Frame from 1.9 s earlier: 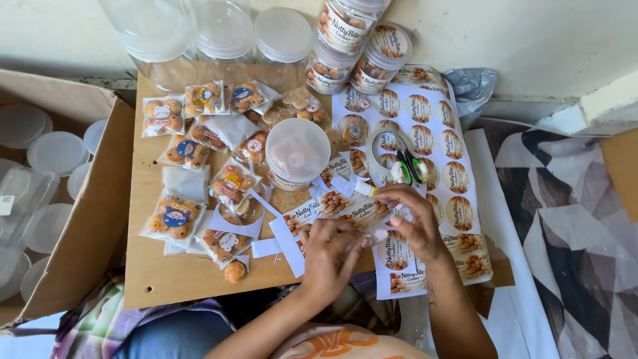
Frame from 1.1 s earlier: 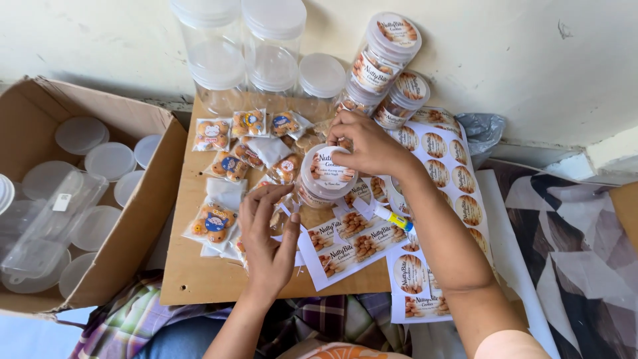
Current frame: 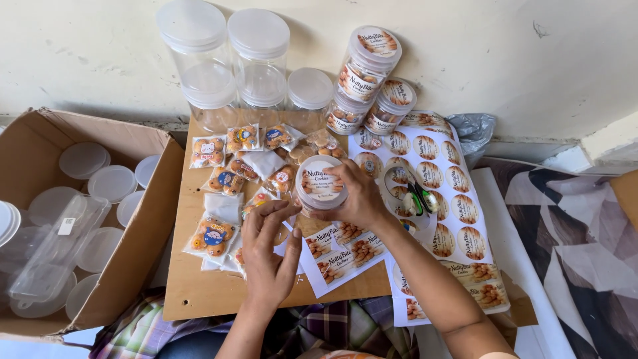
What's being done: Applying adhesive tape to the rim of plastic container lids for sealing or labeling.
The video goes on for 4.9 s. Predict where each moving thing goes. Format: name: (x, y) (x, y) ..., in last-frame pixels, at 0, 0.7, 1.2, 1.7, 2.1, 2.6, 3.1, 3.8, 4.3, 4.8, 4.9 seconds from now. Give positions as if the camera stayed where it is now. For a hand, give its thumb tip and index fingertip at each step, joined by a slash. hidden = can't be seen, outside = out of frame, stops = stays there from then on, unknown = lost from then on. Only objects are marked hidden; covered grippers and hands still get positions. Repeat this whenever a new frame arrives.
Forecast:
round NuttyBite sticker: (322, 181) (359, 238) (357, 236) (362, 237) (362, 235) (363, 235) (358, 232) (349, 210) stops
clear lidded cookie jar: (321, 185) (359, 241) (357, 238) (360, 238) (360, 236) (361, 237) (358, 233) (347, 214) stops
roll of clear tape: (401, 186) (401, 186) (401, 186) (401, 186) (401, 186) (402, 184) (406, 181) (409, 232) (371, 255) (375, 249) (375, 252)
left hand: (296, 228)/(298, 208) (360, 250)/(362, 228) (357, 249)/(361, 227) (357, 249)/(360, 226) (329, 236)/(345, 211) (355, 267)/(354, 213) (355, 269)/(342, 202) (332, 254)/(334, 219) (361, 301)/(345, 237) (362, 295)/(349, 254) (374, 313)/(358, 264)
right hand: (312, 216)/(329, 173) (349, 271)/(369, 235) (370, 248)/(368, 235) (406, 203)/(418, 189) (403, 203)/(420, 188) (411, 196)/(422, 185) (392, 199)/(395, 193) (444, 259)/(426, 241) (389, 301)/(381, 285) (383, 296)/(378, 279) (386, 308)/(379, 290)

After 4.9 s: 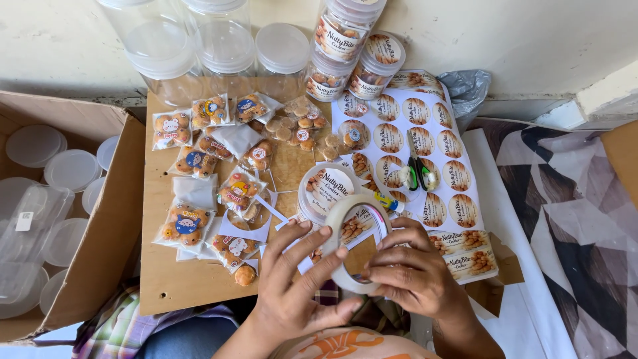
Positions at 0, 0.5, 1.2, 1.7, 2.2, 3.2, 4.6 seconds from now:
roll of clear tape: (357, 243) (347, 301) (352, 268) (363, 241) (360, 236) (384, 223) (357, 270)
left hand: (359, 304)/(340, 253) (300, 303)/(313, 303) (365, 295)/(345, 286) (358, 283)/(344, 247) (360, 296)/(358, 269) (377, 291)/(361, 262) (349, 306)/(350, 282)
right hand: (374, 293)/(366, 274) (401, 324)/(375, 314) (370, 301)/(364, 286) (351, 295)/(367, 268) (360, 295)/(357, 259) (376, 273)/(375, 242) (378, 311)/(354, 288)

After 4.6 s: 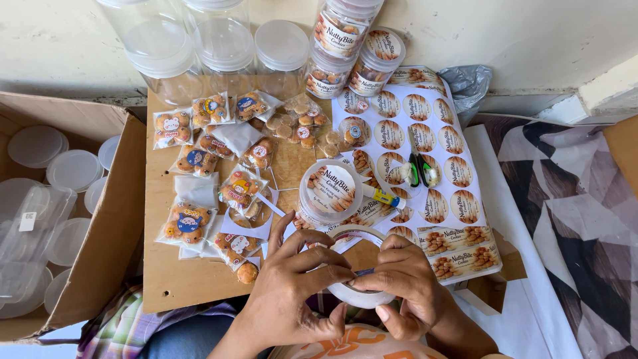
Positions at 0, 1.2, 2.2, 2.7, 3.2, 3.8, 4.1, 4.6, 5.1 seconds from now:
roll of clear tape: (357, 266) (363, 278) (367, 275) (367, 273) (365, 271) (365, 269) (370, 274) (364, 238) (363, 239)
left hand: (349, 302)/(350, 279) (340, 310)/(349, 294) (347, 316)/(353, 297) (346, 304)/(353, 295) (350, 305)/(349, 294) (336, 293)/(350, 287) (348, 292)/(355, 284) (358, 280)/(366, 255) (369, 285)/(362, 266)
right hand: (378, 307)/(354, 284) (396, 299)/(368, 293) (399, 296)/(372, 291) (394, 295)/(367, 288) (392, 293)/(366, 287) (391, 292)/(366, 284) (393, 284)/(370, 277) (375, 268)/(368, 240) (381, 271)/(369, 250)

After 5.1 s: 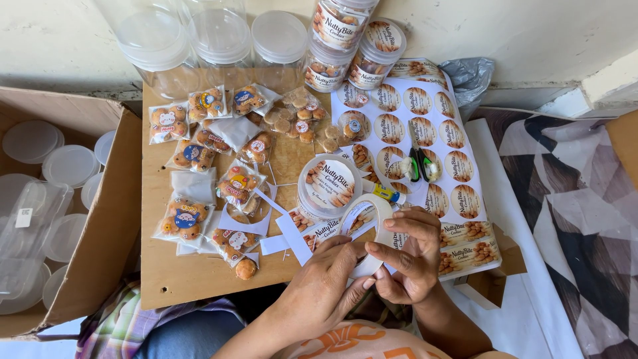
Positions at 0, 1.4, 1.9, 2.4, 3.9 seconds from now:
roll of clear tape: (365, 235) (364, 225) (362, 233) (381, 248) (373, 240)
left hand: (371, 282)/(364, 262) (366, 262)/(356, 250) (370, 267)/(360, 250) (377, 296)/(376, 279) (358, 260)/(351, 247)
right hand: (383, 268)/(371, 246) (377, 246)/(368, 223) (378, 249)/(374, 244) (383, 305)/(414, 265) (355, 287)/(364, 270)

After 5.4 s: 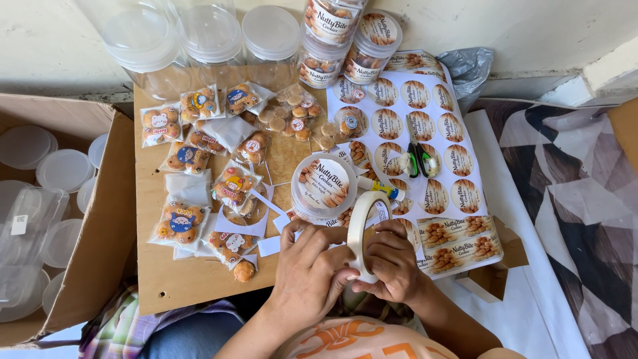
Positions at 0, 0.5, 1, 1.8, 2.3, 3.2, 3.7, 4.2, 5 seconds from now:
roll of clear tape: (370, 235) (362, 238) (358, 240) (358, 242) (359, 246) (356, 246) (348, 247) (345, 247) (350, 237)
left hand: (350, 271)/(348, 254) (348, 263)/(342, 241) (344, 262)/(336, 246) (345, 267)/(335, 247) (344, 275)/(337, 264) (332, 266)/(339, 244) (323, 253)/(321, 248) (321, 246)/(317, 246) (335, 247)/(331, 236)
right hand: (354, 287)/(364, 268) (352, 289)/(353, 264) (345, 289)/(352, 271) (341, 276)/(354, 274) (339, 281)/(355, 280) (344, 298)/(357, 277) (340, 297)/(351, 279) (342, 298)/(350, 277) (346, 281)/(356, 269)

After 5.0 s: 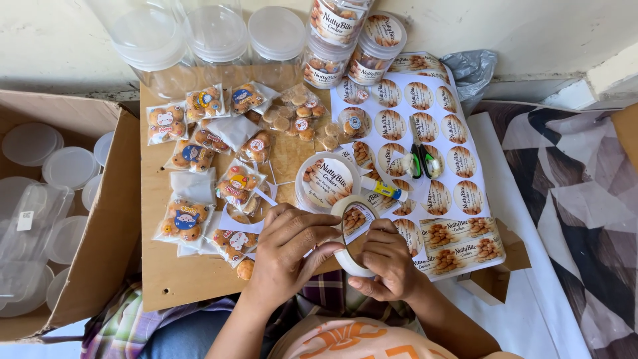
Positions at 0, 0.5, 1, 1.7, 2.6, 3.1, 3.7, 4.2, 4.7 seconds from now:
roll of clear tape: (356, 235) (357, 235) (359, 233) (360, 238) (364, 240) (376, 236) (349, 234) (338, 225) (334, 225)
left hand: (341, 244)/(337, 233) (335, 245)/(339, 236) (339, 244)/(342, 237) (334, 232)/(332, 238) (339, 238)/(330, 234) (350, 275)/(350, 239) (368, 277)/(373, 261) (359, 259)/(363, 240) (354, 249)/(359, 239)
right hand: (351, 279)/(361, 268) (351, 275)/(361, 267) (348, 271)/(362, 264) (355, 281)/(364, 268) (354, 282)/(362, 266) (363, 284)/(365, 266) (386, 279)/(394, 255) (369, 269)/(384, 256) (371, 255)/(383, 246)

